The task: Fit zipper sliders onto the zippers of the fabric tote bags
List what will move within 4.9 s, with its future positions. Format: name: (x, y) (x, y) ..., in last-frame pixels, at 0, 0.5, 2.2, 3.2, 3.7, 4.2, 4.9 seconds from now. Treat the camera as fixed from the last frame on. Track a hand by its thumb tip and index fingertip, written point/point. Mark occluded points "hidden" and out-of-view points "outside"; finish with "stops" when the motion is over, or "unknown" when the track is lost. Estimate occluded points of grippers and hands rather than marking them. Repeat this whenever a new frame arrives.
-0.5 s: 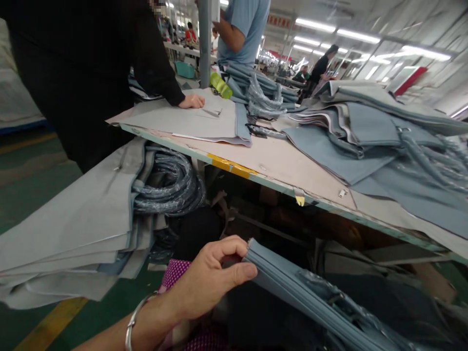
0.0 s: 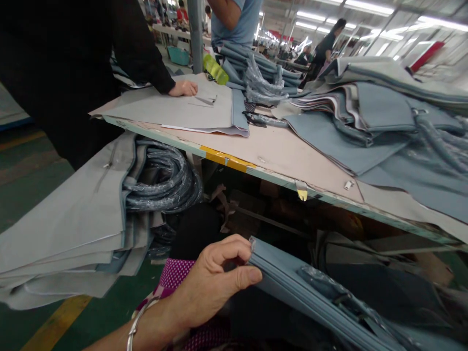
blue tote bag with plastic-wrapped handles: (329, 302) (335, 348) hidden hidden outside (465, 311) outside
left hand: (256, 268)/(249, 272) (318, 312)/(294, 286) (410, 313)/(446, 308) unknown

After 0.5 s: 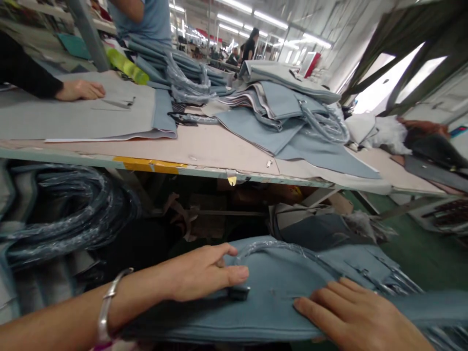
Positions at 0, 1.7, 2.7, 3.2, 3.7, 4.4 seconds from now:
blue tote bag with plastic-wrapped handles: (267, 292) (416, 290) (464, 237) (384, 230) (348, 227) (381, 235)
left hand: (248, 272)/(239, 261) (296, 242)/(312, 229) outside unknown
right hand: (321, 316)/(299, 309) outside unknown

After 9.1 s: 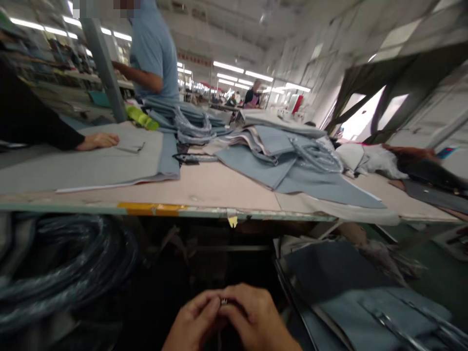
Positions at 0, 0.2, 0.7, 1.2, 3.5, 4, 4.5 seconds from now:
small metal zipper slider: (223, 302) (228, 297) (226, 271) (233, 228) hidden hidden hidden
left hand: (226, 290)/(229, 295) (226, 295)/(226, 293) (220, 278)/(219, 276) (219, 283)/(221, 286) outside outside unknown
right hand: (221, 309)/(213, 305) (228, 301)/(220, 293) (231, 273)/(226, 269) (238, 236)/(232, 236) unknown

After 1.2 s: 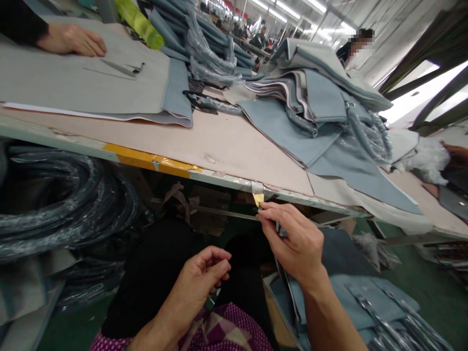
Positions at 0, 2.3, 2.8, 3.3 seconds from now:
grey-lined tote bag with blue trim: (15, 210) outside hidden hidden
left hand: (231, 260)/(230, 260) outside outside unknown

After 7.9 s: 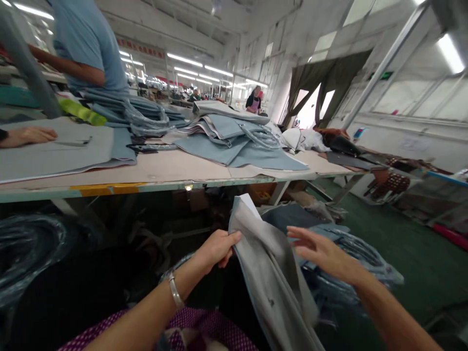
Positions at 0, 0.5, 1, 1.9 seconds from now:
grey-lined tote bag with blue trim: (271, 278) (245, 217) (251, 236) (249, 254)
left hand: (242, 230)/(230, 251) (232, 240)/(229, 246) (231, 223)/(228, 240) (231, 220)/(227, 236)

